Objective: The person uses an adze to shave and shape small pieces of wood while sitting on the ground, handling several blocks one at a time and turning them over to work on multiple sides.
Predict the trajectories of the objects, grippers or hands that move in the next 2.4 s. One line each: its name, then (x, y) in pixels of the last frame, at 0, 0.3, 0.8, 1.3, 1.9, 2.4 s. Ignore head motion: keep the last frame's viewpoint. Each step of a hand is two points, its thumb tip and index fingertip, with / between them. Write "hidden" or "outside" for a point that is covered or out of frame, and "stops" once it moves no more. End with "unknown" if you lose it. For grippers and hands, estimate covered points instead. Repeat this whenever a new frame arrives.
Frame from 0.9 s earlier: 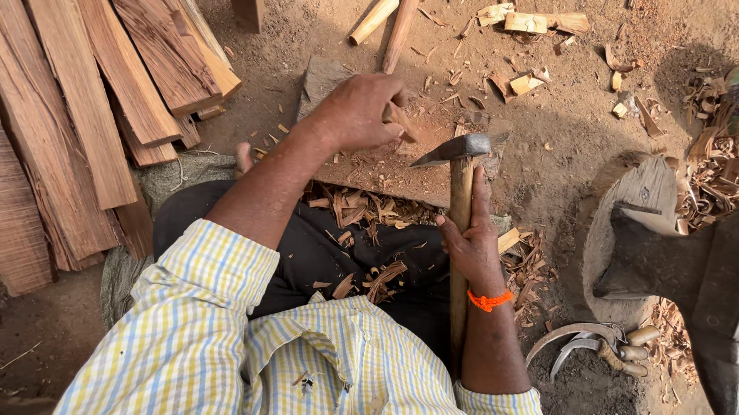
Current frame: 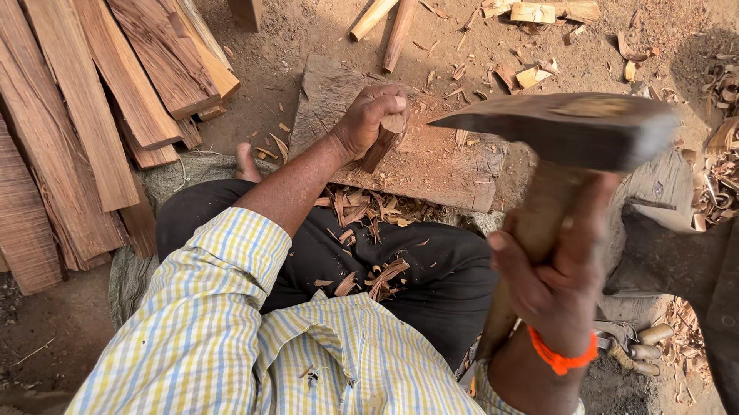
adze with wooden handle: (545, 202) (474, 196) (490, 185) (465, 188) (492, 182) (474, 187)
right hand: (492, 236)/(588, 175) (446, 236)/(489, 172) (469, 220)/(529, 155) (446, 220)/(490, 149) (456, 219)/(503, 148) (453, 217)/(501, 152)

